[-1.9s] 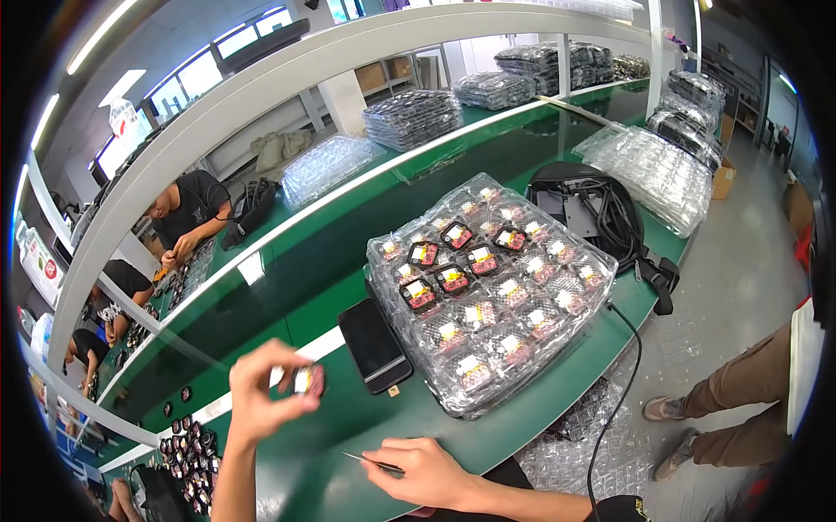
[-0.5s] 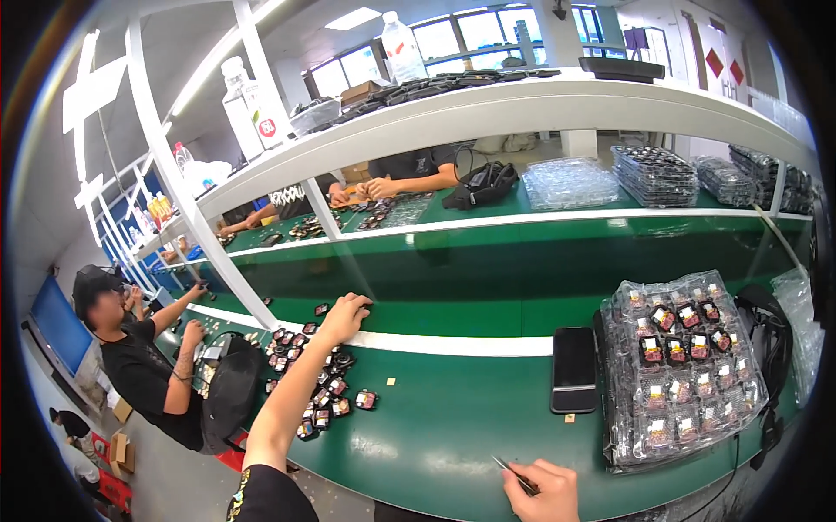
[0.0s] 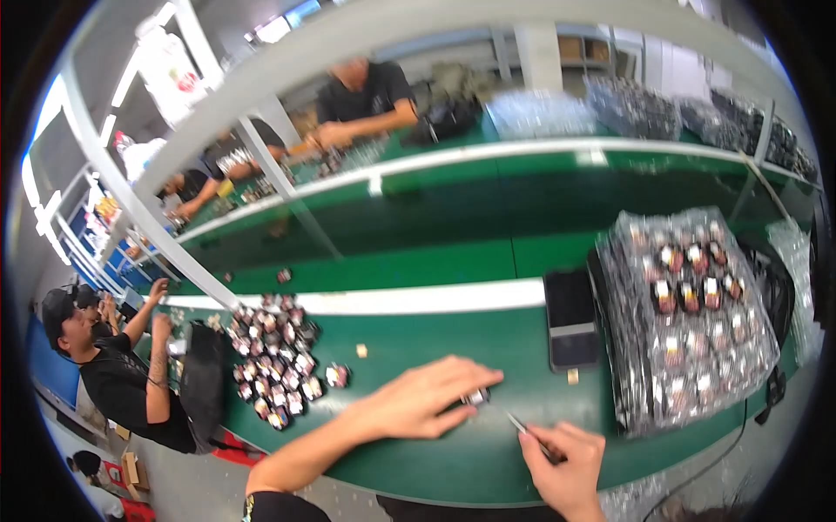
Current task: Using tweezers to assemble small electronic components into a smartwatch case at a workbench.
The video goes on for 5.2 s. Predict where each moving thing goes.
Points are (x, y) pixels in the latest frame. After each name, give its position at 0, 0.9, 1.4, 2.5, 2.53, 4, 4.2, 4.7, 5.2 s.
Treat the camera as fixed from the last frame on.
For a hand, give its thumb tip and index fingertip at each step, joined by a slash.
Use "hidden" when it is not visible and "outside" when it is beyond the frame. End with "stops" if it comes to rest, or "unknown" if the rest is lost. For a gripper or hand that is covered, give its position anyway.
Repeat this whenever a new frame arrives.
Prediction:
metal tweezers: (533, 437) (525, 446) (518, 447) (512, 448) (512, 448) (518, 445) (520, 444) (512, 441) (524, 445)
open black smartwatch case: (475, 394) (484, 430) (482, 433) (475, 435) (476, 435) (467, 436) (465, 418) (737, 281) (742, 281)
left hand: (469, 410)/(498, 372) (470, 458)/(493, 418) (464, 462)/(491, 421) (460, 460)/(477, 423) (459, 461)/(477, 424) (456, 450)/(471, 421) (455, 432)/(466, 401) (727, 298)/(736, 265) (630, 237)/(639, 231)
right hand: (525, 435)/(528, 425) (523, 446)/(522, 434) (514, 449)/(513, 435) (513, 448)/(510, 434) (512, 448)/(510, 434) (509, 442)/(512, 428) stops

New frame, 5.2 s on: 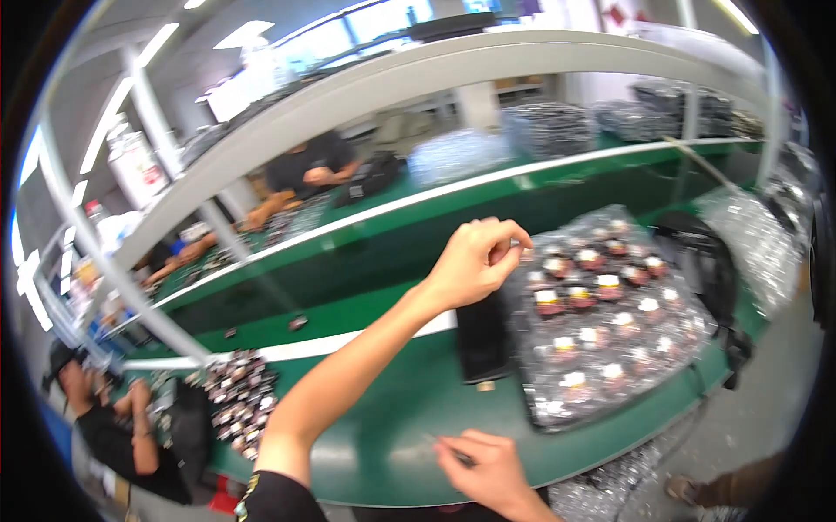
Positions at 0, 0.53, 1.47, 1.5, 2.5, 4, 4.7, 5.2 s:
open black smartwatch case: (298, 322) (298, 322) (298, 322) (405, 415) (405, 436) (400, 439) (403, 446) (409, 451)
left hand: (515, 256)/(523, 249) (303, 330)/(301, 318) (412, 447)/(408, 399) (410, 446)/(408, 401) (407, 472)/(414, 435) (403, 476)/(413, 444) (404, 477)/(411, 448) (405, 470)/(415, 442)

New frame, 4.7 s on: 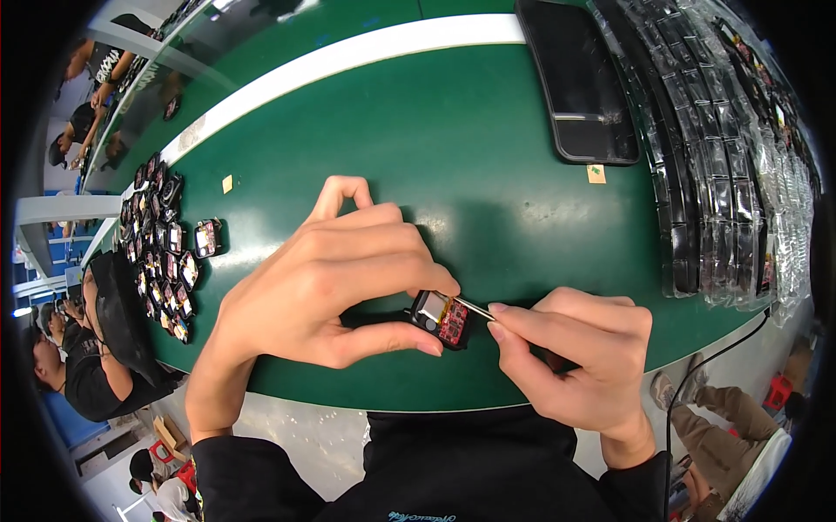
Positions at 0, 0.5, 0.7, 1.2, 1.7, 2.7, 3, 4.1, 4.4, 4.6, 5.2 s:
metal tweezers: (504, 322) (541, 308) (537, 317) (505, 299) (497, 307) (532, 305) (553, 297) (533, 310) (524, 314) (523, 317) (505, 308)
open black smartwatch case: (441, 317) (437, 304) (408, 270) hidden hidden hidden hidden hidden hidden hidden hidden
open black smartwatch case: (141, 64) (141, 64) (141, 64) (141, 64) (141, 64) (311, 132) (455, 256) (438, 313) (442, 300) stops
left hand: (430, 358)/(438, 294) (422, 328)/(444, 276) (405, 297)/(416, 239) unknown
right hand: (505, 323)/(498, 310) (525, 306)/(529, 287) (515, 310)/(523, 288) (489, 298)/(488, 270) (485, 308)/(483, 284) (513, 297)/(518, 269) (535, 288)/(541, 264) (523, 313)/(520, 298) (510, 311)/(507, 298) (511, 314)/(509, 299) (504, 310)/(504, 293)

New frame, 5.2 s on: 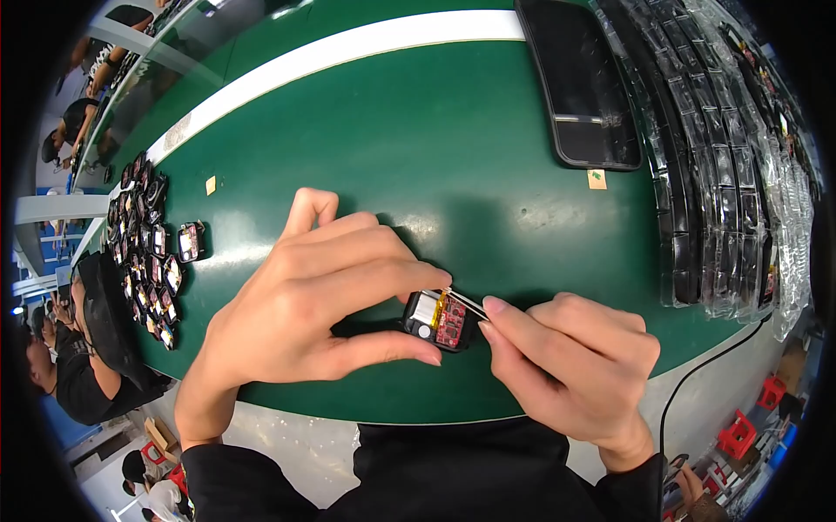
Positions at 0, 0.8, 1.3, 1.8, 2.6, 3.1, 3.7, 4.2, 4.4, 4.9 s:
metal tweezers: (499, 321) (496, 332) (493, 334) (501, 329) (516, 291) (495, 307) (518, 318) (532, 311) (543, 313) (542, 311)
open black smartwatch case: (438, 318) (430, 334) (424, 335) (399, 335) hidden hidden hidden hidden hidden hidden
open black smartwatch case: hidden hidden hidden hidden (45, 191) (45, 191) (45, 191) (111, 156) (140, 103) (378, 229)
left hand: (418, 370)/(426, 283) (415, 382)/(427, 304) (411, 377)/(420, 307) (386, 347)/(392, 299) unknown
right hand: (499, 322)/(499, 306) (497, 334)/(496, 316) (493, 339)/(491, 322) (483, 327)/(482, 308) (506, 293)/(506, 272) (484, 308)/(487, 286) (500, 315)/(506, 295) (523, 307)/(526, 288) (536, 305)/(536, 287) (521, 300)/(527, 278)

